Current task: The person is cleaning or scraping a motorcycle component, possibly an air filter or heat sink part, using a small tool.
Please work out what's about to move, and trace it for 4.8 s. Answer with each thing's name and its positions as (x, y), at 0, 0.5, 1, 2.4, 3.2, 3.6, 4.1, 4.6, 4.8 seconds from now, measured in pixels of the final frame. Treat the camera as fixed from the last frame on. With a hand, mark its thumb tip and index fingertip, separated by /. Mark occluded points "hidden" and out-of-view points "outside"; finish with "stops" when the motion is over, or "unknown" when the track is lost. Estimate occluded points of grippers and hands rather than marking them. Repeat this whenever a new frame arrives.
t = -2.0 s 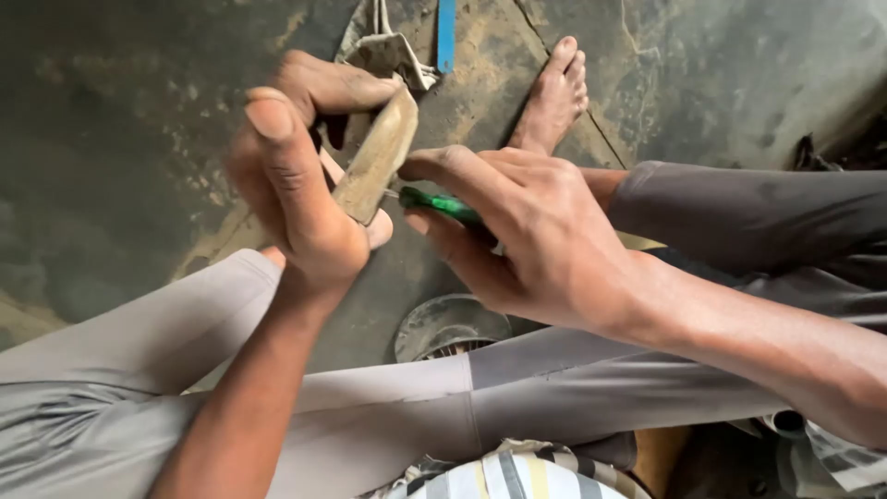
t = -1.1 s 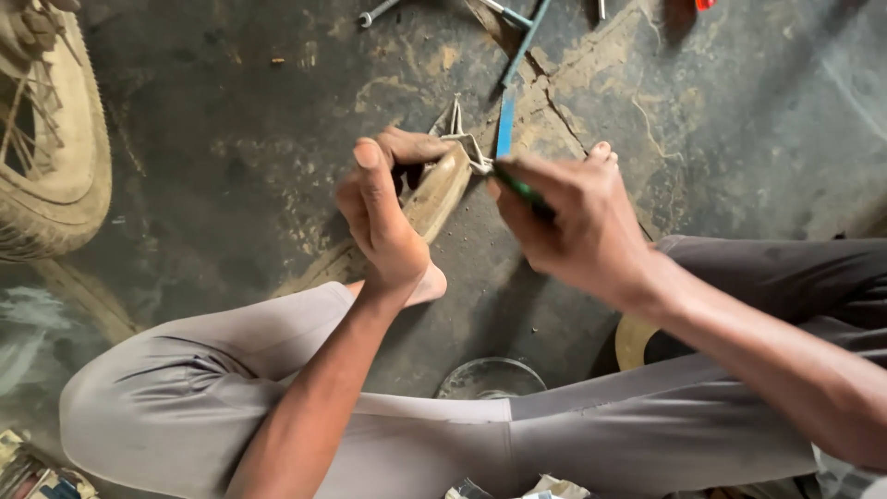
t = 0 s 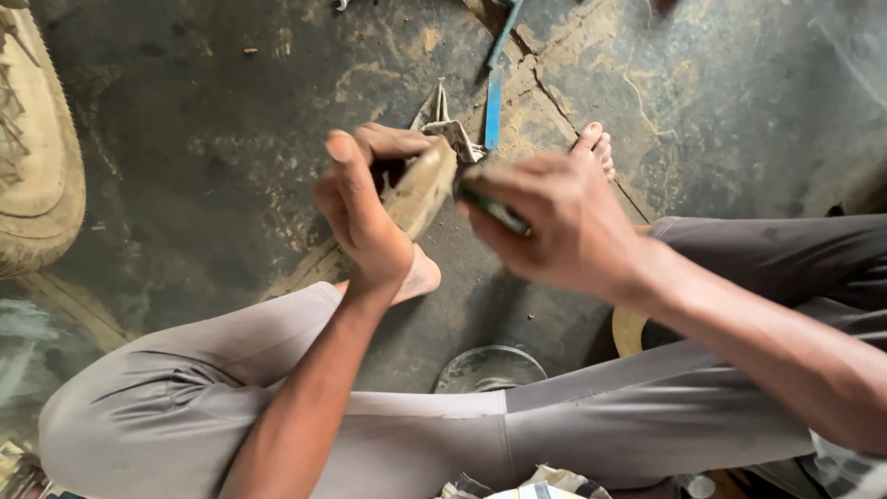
dusty finned metal engine part: (420, 191) (409, 192) (427, 227) (469, 172) (436, 223) stops
small green screwdriver: (492, 208) (484, 200) (477, 241) (520, 172) (497, 214) (473, 235) (452, 259) (466, 243) (473, 245)
left hand: (334, 144)/(422, 156) (317, 141)/(404, 155) (384, 154)/(442, 194) (393, 109)/(469, 124) (380, 188)/(465, 194) (384, 189)/(450, 182) (380, 187)/(454, 183) (371, 180)/(444, 169) (374, 179)/(446, 173)
right hand: (472, 205)/(470, 191) (470, 207)/(463, 178) (466, 262)/(460, 235) (502, 189)/(490, 140) (504, 216)/(492, 206) (483, 246)/(469, 229) (461, 268)/(449, 236) (470, 248)/(453, 226) (468, 247)/(452, 221)

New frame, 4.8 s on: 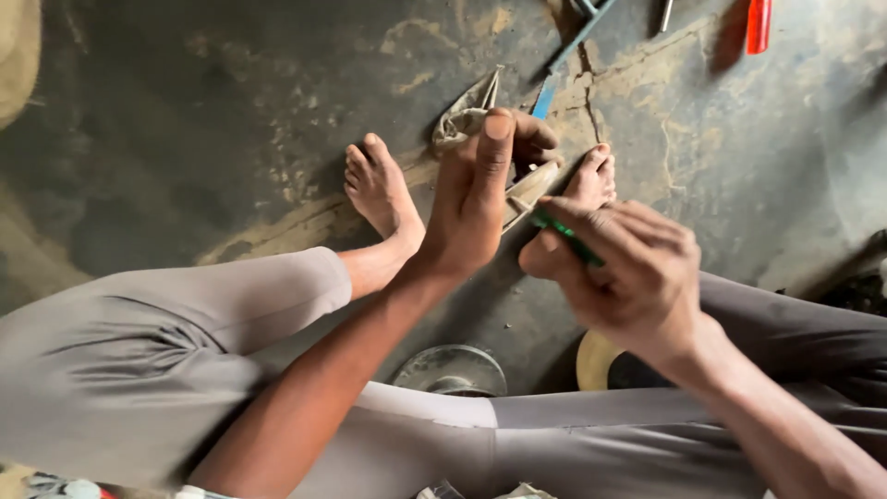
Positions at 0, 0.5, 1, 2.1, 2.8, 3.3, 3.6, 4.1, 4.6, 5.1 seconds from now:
dusty finned metal engine part: (527, 191) (519, 196) (511, 204) (503, 192) (523, 203) (507, 206) (517, 199) (529, 199) (533, 191) (549, 182)
small green screwdriver: (563, 234) (551, 246) (680, 194) (609, 209) (603, 226) (563, 225) (612, 214) (606, 212) (541, 272) (606, 212)
left hand: (491, 124)/(543, 148) (474, 125)/(533, 148) (419, 95)/(533, 145) (434, 72)/(531, 133) (487, 130)/(539, 129) (471, 129)/(520, 128) (473, 131)/(521, 123) (483, 138)/(529, 127) (498, 141)/(538, 137) (503, 133)/(553, 142)
right hand: (552, 234)/(550, 201) (534, 246)/(535, 213) (662, 172)/(661, 153) (590, 203)/(581, 189) (583, 220)/(577, 216) (551, 221)/(548, 199) (597, 215)/(594, 193) (597, 210)/(591, 189) (540, 259)/(534, 242) (592, 207)/(593, 180)

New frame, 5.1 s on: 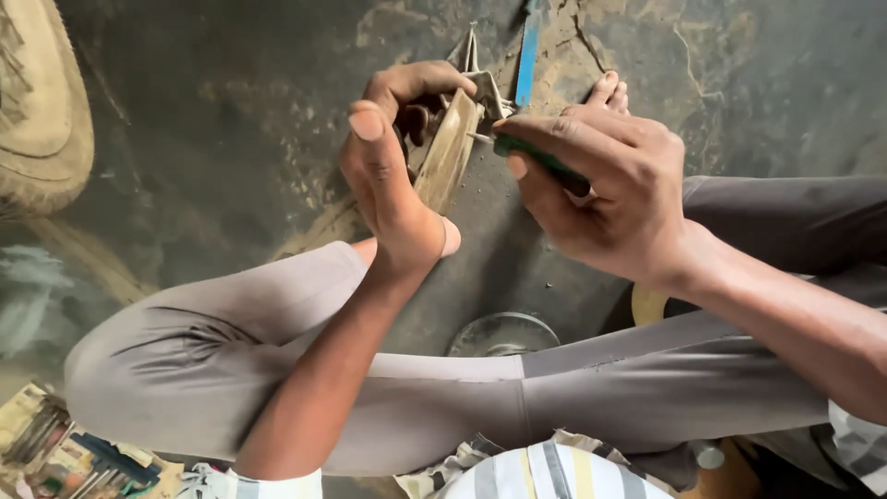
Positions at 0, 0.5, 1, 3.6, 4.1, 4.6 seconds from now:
dusty finned metal engine part: (445, 152) (434, 161) (447, 166) hidden (430, 189) (442, 208)
small green screwdriver: (538, 159) (487, 194) (503, 210) hidden hidden hidden
right hand: (525, 158)/(510, 131) (499, 217)/(484, 189) (500, 209)/(486, 182) (506, 244)/(490, 222) (515, 240)/(501, 214) (492, 249)/(519, 240)

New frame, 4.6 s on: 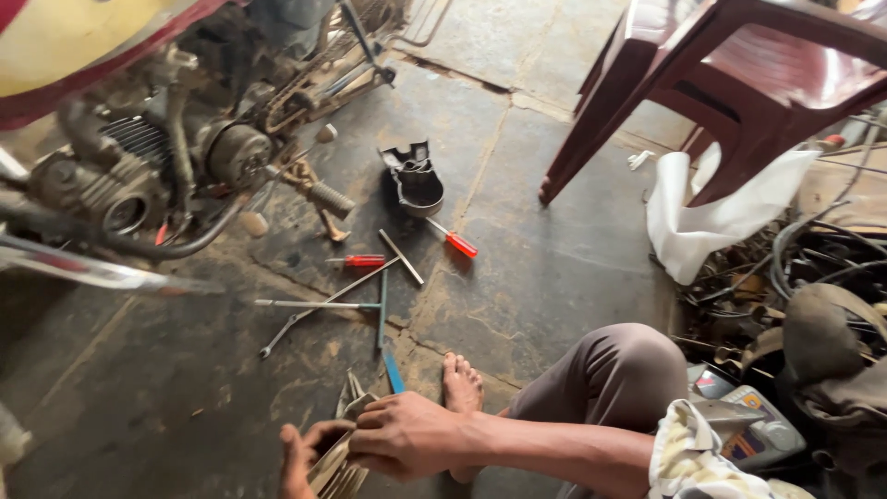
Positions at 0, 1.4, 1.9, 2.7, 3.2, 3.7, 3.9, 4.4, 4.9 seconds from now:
dusty finned metal engine part: (337, 469) (349, 467) (354, 466) (354, 461) (357, 463) (366, 460) stops
left hand: (283, 429)/(349, 428) (304, 422)/(366, 432) (314, 420)/(373, 429) (316, 422)/(373, 427) (324, 420)/(371, 427) (348, 426)/(381, 435) (350, 423)/(381, 435) stops
right hand: (355, 470)/(370, 453) (370, 465)/(371, 444) (370, 477)/(384, 459) (371, 480)/(386, 463) (379, 447)/(375, 437) (386, 450)/(395, 440) (384, 452)/(387, 446) (384, 451)/(388, 445) (383, 448)/(392, 435)

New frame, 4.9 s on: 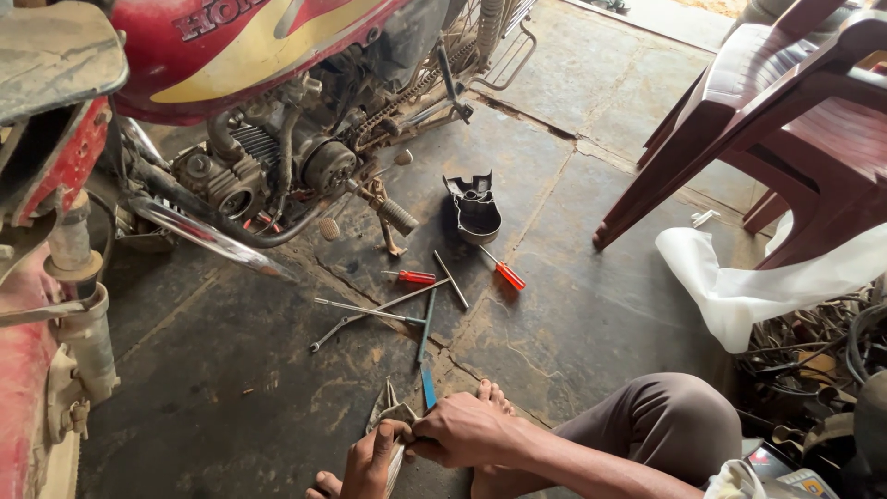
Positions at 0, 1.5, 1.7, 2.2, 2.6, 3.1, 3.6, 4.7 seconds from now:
dusty finned metal engine part: (395, 463) (342, 429) (339, 425) (335, 414) (336, 418) stops
small green screwdriver: hidden (388, 401) (384, 403) (375, 402) (365, 424) (375, 388) (362, 418) (379, 409)
left hand: (383, 420)/(407, 441) (288, 406)/(318, 361) (284, 407)/(314, 361) (291, 396)/(311, 355) (293, 399)/(317, 361) (270, 399)/(311, 366) (276, 399)/(323, 372) (290, 405)/(342, 389)
right hand: (416, 455)/(425, 444) (391, 408)/(380, 399) (389, 408)/(377, 400) (383, 410)/(373, 398) (378, 423)/(374, 414) (385, 401)/(392, 388) (375, 424)/(369, 410) (378, 423)/(384, 416)

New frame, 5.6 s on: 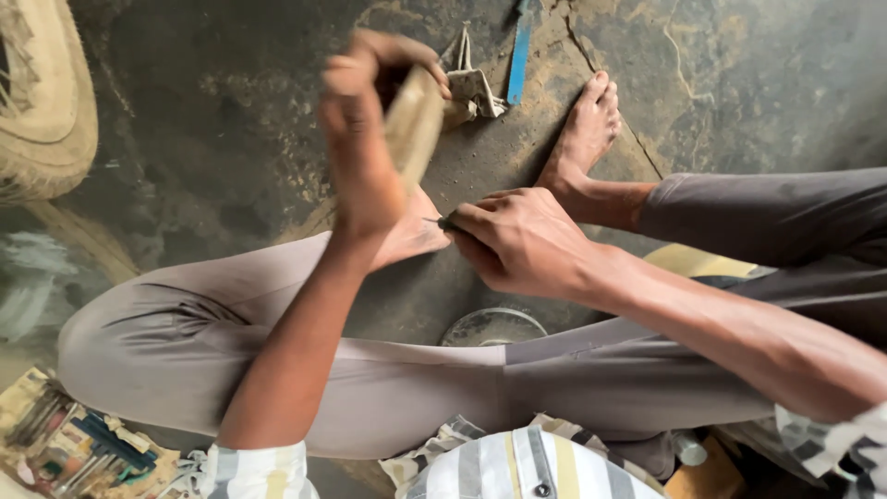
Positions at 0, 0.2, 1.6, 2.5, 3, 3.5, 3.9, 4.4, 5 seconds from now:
dusty finned metal engine part: (412, 125) (387, 125) (404, 116) (413, 117) (405, 120) (415, 121) (413, 116) (416, 124) (419, 122)
small green screwdriver: (452, 226) (492, 175) (489, 141) (484, 137) (480, 139) (470, 140) (437, 184) (443, 183) (433, 186)
left hand: (352, 90)/(429, 95) (301, 82)/(398, 61) (375, 116)/(353, 56) (358, 98)/(384, 114) (353, 100)/(410, 86) (368, 96)/(419, 81) (368, 100)/(422, 81) (371, 104)/(425, 83) (356, 89)/(432, 80)
right hand: (462, 235)/(464, 228) (479, 199)/(489, 194) (472, 141)/(466, 115) (463, 136)/(457, 112) (466, 134)/(459, 112) (459, 142)/(458, 117) (440, 195)/(437, 157) stops

